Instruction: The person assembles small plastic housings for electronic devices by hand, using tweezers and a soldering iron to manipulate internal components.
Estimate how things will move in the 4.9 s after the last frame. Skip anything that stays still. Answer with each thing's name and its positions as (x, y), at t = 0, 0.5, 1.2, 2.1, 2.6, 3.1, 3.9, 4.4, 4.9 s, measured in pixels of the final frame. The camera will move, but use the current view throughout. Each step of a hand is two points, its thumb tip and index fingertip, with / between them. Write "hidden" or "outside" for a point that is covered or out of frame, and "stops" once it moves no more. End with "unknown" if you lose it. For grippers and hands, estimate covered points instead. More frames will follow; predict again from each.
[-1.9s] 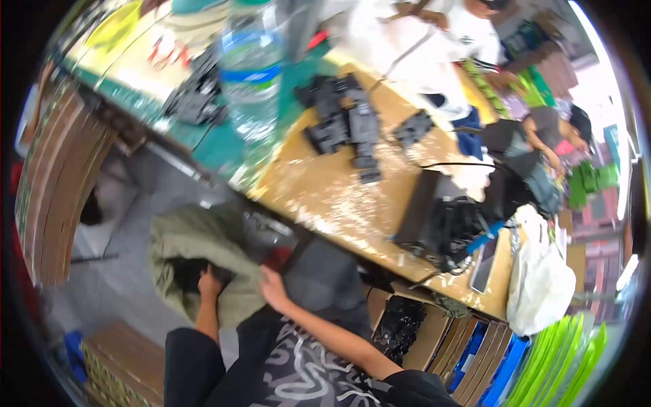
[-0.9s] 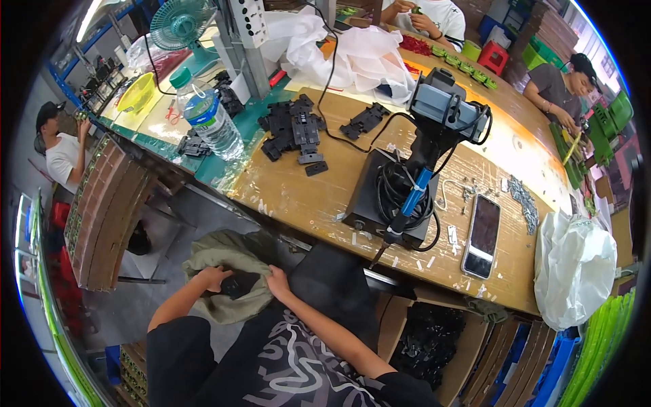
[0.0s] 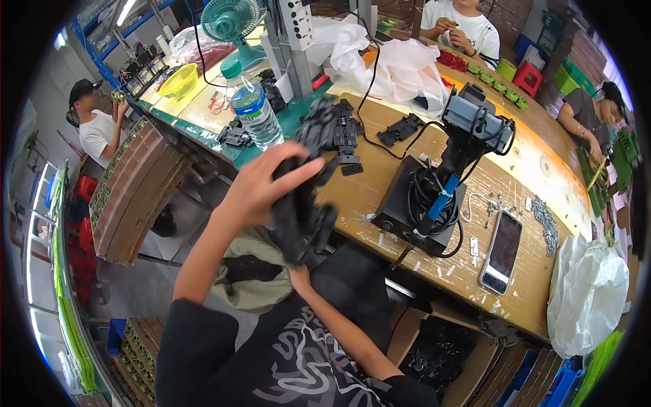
olive green woven sack: (251, 270) (251, 268) (254, 271) (250, 257) (250, 254) (251, 253) (252, 258) (250, 265) (246, 271)
bunch of black plastic housings: (305, 188) (349, 131) (362, 152) stops
bunch of black plastic housings: hidden hidden hidden hidden hidden hidden hidden (257, 277) (242, 271)
left hand: (294, 193)/(321, 164) (326, 129)/(366, 111) (245, 232)/(258, 226) unknown
right hand: (291, 267)/(291, 260) (290, 268)/(289, 259) (291, 271)/(291, 267) (291, 287)/(292, 279) (290, 288)/(290, 278) (290, 286)/(293, 277) (289, 281)/(288, 273) (293, 276)/(293, 271) (291, 266)/(288, 263)

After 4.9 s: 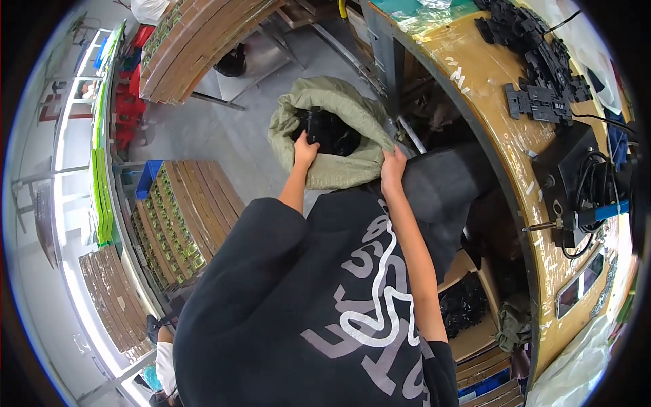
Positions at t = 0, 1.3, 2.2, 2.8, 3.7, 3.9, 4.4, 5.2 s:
olive green woven sack: (329, 132) (347, 130) (327, 128) (330, 125) (327, 123) (329, 122) (329, 120) (322, 114)
bunch of black plastic housings: (317, 129) (544, 88) hidden hidden hidden hidden hidden hidden
left hand: (317, 144)/(307, 130) (467, 39)/(465, 35) (352, 139)/(330, 125) (349, 137)/(337, 126) (328, 123)/(342, 117) (330, 122)/(344, 115) (330, 123)/(343, 118) (308, 125)/(318, 120)
right hand: (385, 148)/(382, 143) (384, 153)/(384, 150) (392, 159)/(391, 153) (390, 160)/(390, 154) (387, 160)/(385, 155) (387, 162)/(385, 156) (386, 162)/(386, 154) (375, 160)/(374, 152)

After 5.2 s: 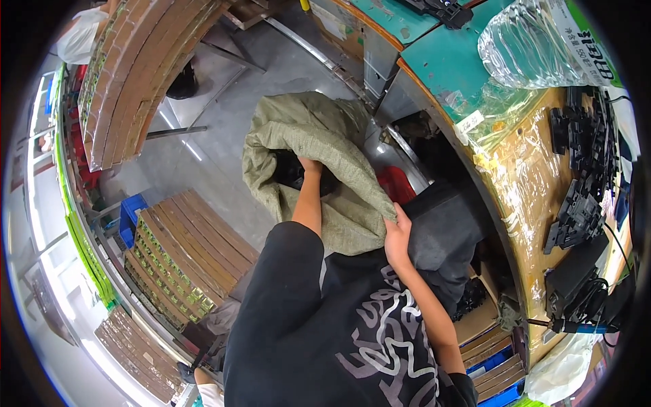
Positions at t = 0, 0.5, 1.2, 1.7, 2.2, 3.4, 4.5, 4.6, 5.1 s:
olive green woven sack: (315, 166) (323, 174) (323, 181) (328, 175) (327, 173) (342, 173) (344, 183) (349, 181) (325, 176)
bunch of black plastic housings: hidden hidden (309, 178) (277, 179) (343, 181) (255, 160) (599, 141) (604, 184) hidden
left hand: (291, 146)/(302, 136) (320, 156)/(302, 148) (316, 191)/(302, 184) (290, 194)/(273, 194) (330, 193)/(333, 176) (247, 177)/(232, 163) (614, 120)/(583, 41) (617, 168)/(599, 76) (325, 162)/(324, 157)
right hand: (383, 217)/(381, 206) (388, 207)/(386, 201) (386, 193)/(384, 183) (393, 186)/(387, 178) (394, 187)/(389, 179) (401, 183)/(396, 176) (380, 183)/(378, 176) (388, 183)/(385, 174) (395, 191)/(389, 181)

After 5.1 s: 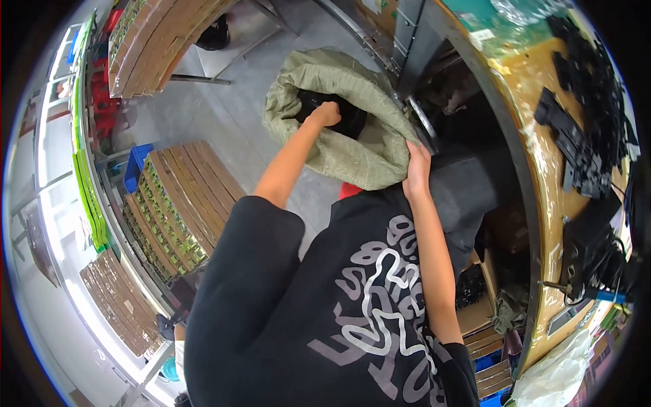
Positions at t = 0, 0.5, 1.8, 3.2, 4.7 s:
olive green woven sack: (338, 118) (333, 105) (337, 95) (332, 120) (359, 147)
bunch of black plastic housings: hidden hidden hidden (316, 115) (376, 42)
left hand: (337, 117)/(337, 114) (343, 111)/(332, 93) (372, 101)/(358, 89) (328, 126)/(314, 128) (350, 132)/(315, 74)
right hand: (408, 141)/(402, 133) (400, 154)/(396, 146) (388, 167)/(388, 155) (399, 144)/(395, 137) (385, 147)/(384, 142)

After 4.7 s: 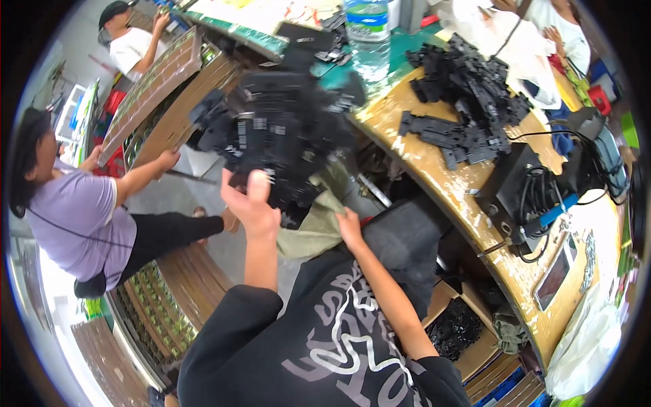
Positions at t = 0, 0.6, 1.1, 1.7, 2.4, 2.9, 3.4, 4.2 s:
olive green woven sack: (313, 216) (339, 207) stops
bunch of black plastic housings: (280, 127) (469, 62) (465, 70) stops
black plastic housing: hidden hidden (468, 21) outside outside (485, 224) (468, 282) (454, 262)
small metal contact strip: hidden hidden hidden hidden (594, 256) (538, 301) (506, 290) hidden
left hand: (262, 166)/(248, 146) (484, 44)/(445, 28) (477, 35)/(440, 26) (445, 9)/outside (452, 18)/(436, 13) (483, 231)/(487, 187) (474, 281)/(485, 283) (462, 299)/(474, 267)
right hand: (335, 213)/(335, 211) (420, 301)/(418, 288) (567, 286)/(569, 277) (587, 242)/(589, 234) (595, 257)/(596, 260) (536, 303)/(545, 301) (502, 296)/(516, 291) (475, 296)/(483, 294)

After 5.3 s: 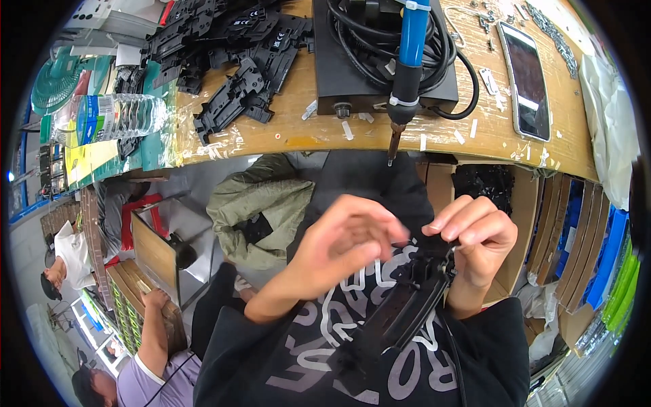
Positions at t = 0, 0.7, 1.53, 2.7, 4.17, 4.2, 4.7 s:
black plastic housing: (397, 310) (377, 246) (378, 224) (377, 222) (381, 221) (381, 221) (400, 208)
small metal contact strip: hidden (390, 215) (386, 188) (386, 187) (389, 181) (388, 182) hidden
left hand: (380, 250)/(390, 217) (383, 217)/(387, 202) (378, 197)/(381, 176) (378, 193)/(383, 174) (380, 185)/(389, 173) (380, 185)/(389, 173) (380, 208)/(371, 186)
right hand: (450, 239)/(461, 239) (407, 204)/(408, 191) (402, 227)/(399, 215) (400, 224)/(401, 214) (405, 219)/(404, 209) (404, 219)/(404, 209) (417, 215)/(422, 205)

